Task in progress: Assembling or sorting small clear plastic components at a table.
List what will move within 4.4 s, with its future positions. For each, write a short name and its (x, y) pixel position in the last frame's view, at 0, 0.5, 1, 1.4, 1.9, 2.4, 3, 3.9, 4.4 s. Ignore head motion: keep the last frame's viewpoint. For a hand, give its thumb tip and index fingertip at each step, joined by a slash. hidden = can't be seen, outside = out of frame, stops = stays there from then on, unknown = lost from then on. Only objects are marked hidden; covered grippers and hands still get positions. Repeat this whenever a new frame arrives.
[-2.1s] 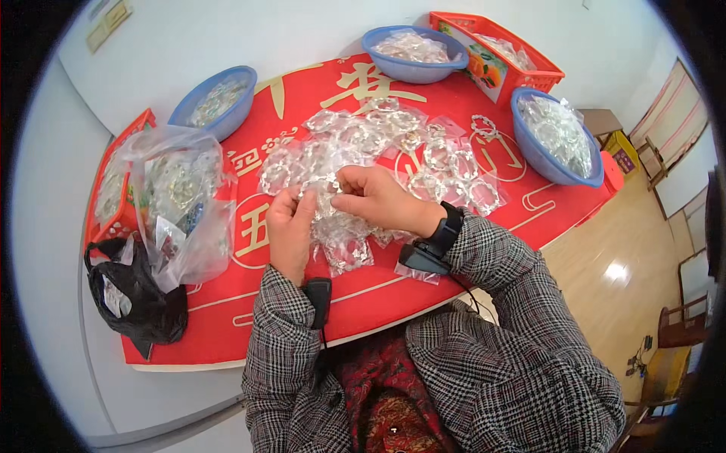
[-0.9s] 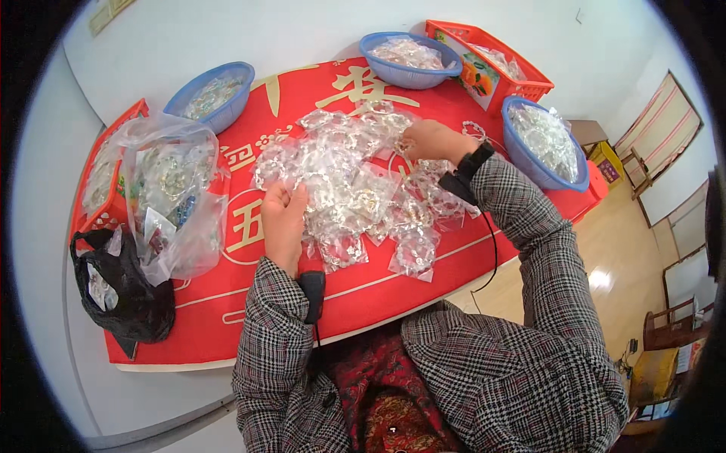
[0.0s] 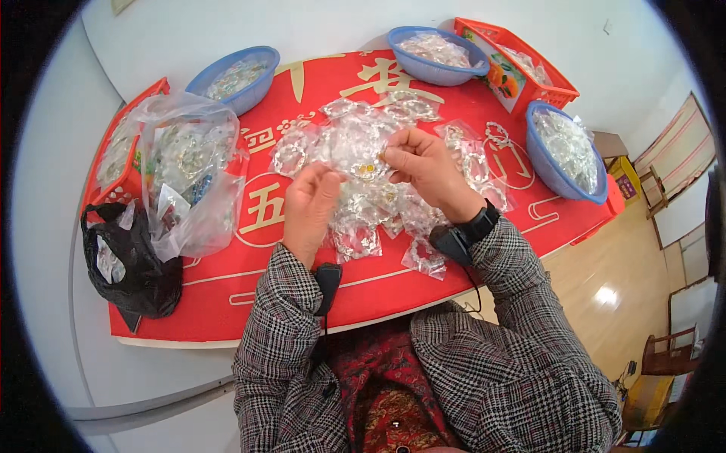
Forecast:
clear bag with silver bracelet and gold charm: (363, 162) (347, 173) (351, 176) (353, 169) (354, 169) (347, 171) (453, 74) hidden hidden
clear bag with silver bracelet: (425, 256) (425, 256) (425, 256) (425, 256) (425, 256) (425, 256) (425, 256) (425, 256) (395, 183)
left hand: (340, 182)/(339, 173) (339, 180)/(339, 173) (343, 185)/(346, 185) (352, 188)/(349, 191) (351, 186)/(351, 199) (343, 189)/(343, 199) (317, 175)/(325, 184) (318, 180)/(323, 181) (318, 178)/(322, 178)
right hand: (389, 151)/(385, 146) (367, 190)/(360, 190) (372, 180)/(374, 190) (372, 176)/(374, 186) (375, 171)/(377, 182) (369, 177)/(371, 190) (464, 99)/(467, 107) (428, 312)/(399, 287) (418, 199)/(403, 175)

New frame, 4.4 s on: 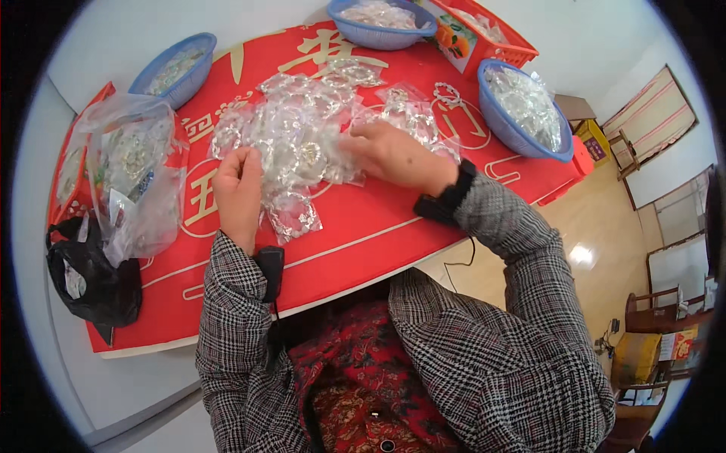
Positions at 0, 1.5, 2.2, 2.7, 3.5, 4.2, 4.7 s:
clear bag with silver bracelet and amber bead: hidden (313, 151) (270, 147) (284, 146) (291, 148) (291, 151) (308, 151)
left hand: (256, 154)/(261, 154) (306, 155)/(309, 161) (252, 146)/(253, 147) (273, 154)/(269, 148) (270, 155)/(276, 145) (275, 158)/(280, 151) (297, 160)/(304, 155)
right hand: (364, 165)/(345, 142) (324, 156)/(329, 162) (338, 152)/(330, 146) (362, 122)/(365, 117) (336, 138)/(344, 101) (338, 138)/(346, 133) (336, 126)/(341, 130)

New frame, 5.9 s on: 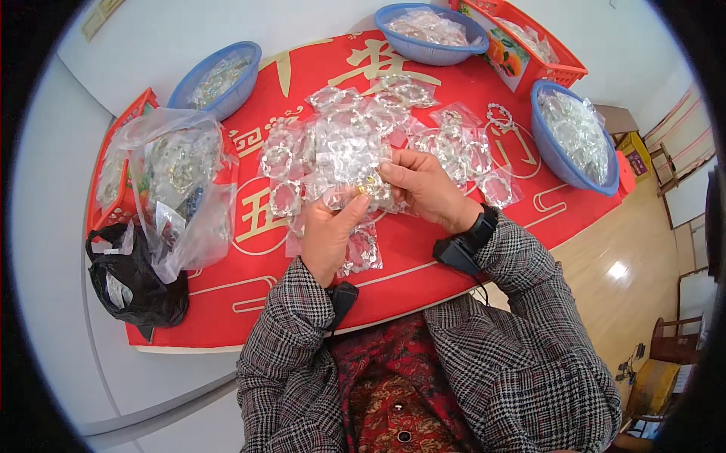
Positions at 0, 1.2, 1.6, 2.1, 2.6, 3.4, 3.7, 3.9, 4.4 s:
clear bag with silver bracelet and amber bead: (357, 181) (351, 177) (353, 174) (356, 185) (356, 182) (350, 181) (345, 181) (343, 183) (373, 183)
clear bag with silver bracelet: (370, 176) (386, 170) (409, 110) (488, 11) hidden hidden hidden hidden hidden
left hand: (363, 199)/(365, 192) (347, 193)/(356, 190) (341, 182)/(358, 186) (354, 189)/(361, 188) (347, 196)/(343, 181) (347, 191)/(349, 184) (350, 192)/(351, 184) (349, 191)/(351, 186) (358, 200)/(360, 197)
right hand: (383, 167)/(381, 174) (399, 167)/(400, 176) (422, 106)/(427, 120) (496, 30)/(494, 39) (373, 159)/(369, 133) (366, 182)/(365, 186) (361, 185)/(357, 187) (364, 180)/(362, 185) (381, 155)/(376, 161)

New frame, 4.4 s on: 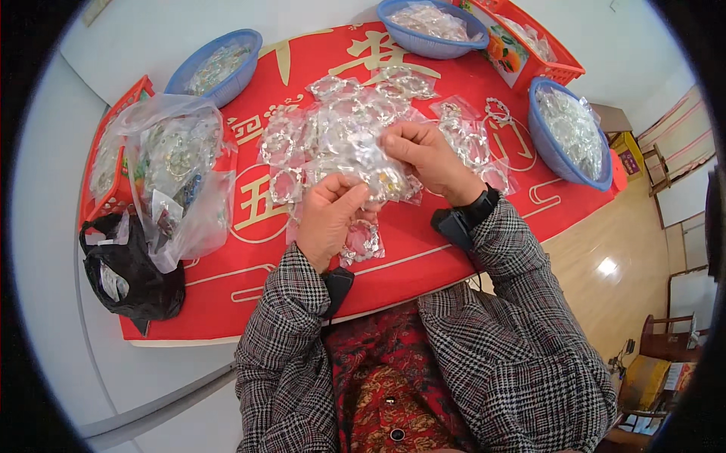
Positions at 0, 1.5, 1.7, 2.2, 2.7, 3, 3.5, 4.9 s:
clear bag with silver bracelet and amber bead: (377, 172) (363, 150) (361, 152) (347, 178) (351, 176) (348, 176) (351, 172) (364, 173)
left hand: (362, 189)/(364, 186) (329, 166)/(349, 164) (342, 166)/(349, 159) (349, 181)/(352, 174) (337, 181)/(345, 176) (341, 181)/(347, 174) (351, 189)/(348, 164) (354, 189)/(347, 171)
right hand: (386, 145)/(381, 150) (394, 132)/(397, 140) (390, 147)/(384, 151) (367, 183)/(361, 184) (367, 176)/(361, 176) (364, 181)/(359, 180) (368, 171)/(369, 172) (369, 180)/(368, 166)

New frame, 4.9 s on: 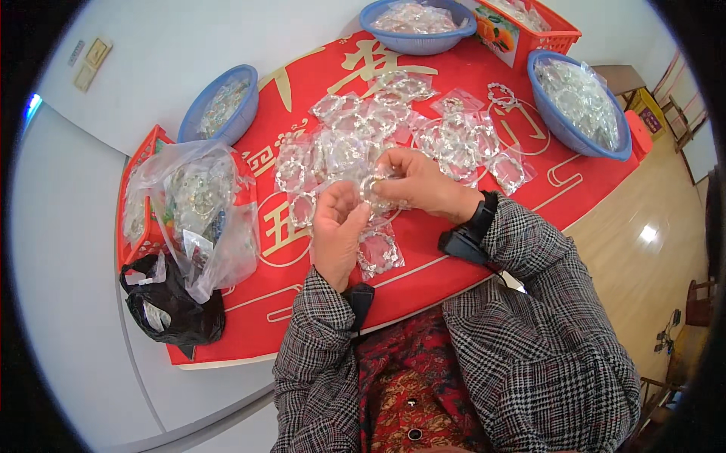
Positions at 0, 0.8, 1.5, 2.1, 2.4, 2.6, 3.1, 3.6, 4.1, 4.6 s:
right hand: (376, 193)/(373, 179) (372, 207)/(373, 198) (375, 183)/(370, 186) (373, 190)/(368, 191) (374, 184)/(369, 190) (375, 180)/(370, 187) (371, 195)/(366, 191) (374, 184)/(370, 183) (393, 154)/(396, 163) (400, 75)/(398, 79)

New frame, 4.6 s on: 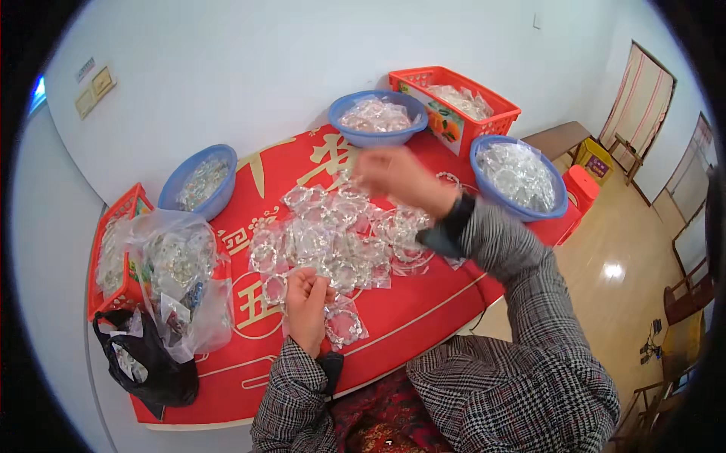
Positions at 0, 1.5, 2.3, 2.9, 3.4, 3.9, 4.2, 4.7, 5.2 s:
clear bag with silver charm bracelet: (345, 325) (345, 325) (345, 325) (345, 325) (342, 326) (360, 260) hidden hidden hidden
clear bag with silver beaded bracelet: hidden (302, 244) (295, 272) (268, 286) (277, 279) (288, 282) (288, 283) (294, 293) (294, 291)
clear bag with silver bracelet: hidden hidden hidden hidden hidden hidden hidden (335, 228) (321, 264)
left hand: (322, 279)/(316, 272) (304, 236)/(298, 228) (283, 269)/(279, 254) (260, 281)/(254, 269) (266, 278)/(258, 260) (277, 280)/(269, 261) (276, 279)/(267, 262) (277, 282)/(272, 270) (300, 284)/(292, 274)
right hand: (367, 172)/(365, 175) (353, 319)/(346, 319) (355, 317)/(349, 315) (347, 286)/(340, 283) (360, 310)/(357, 295) (374, 252)/(373, 239) (343, 292)/(315, 288) (344, 244)/(341, 239) (334, 272)/(325, 260)

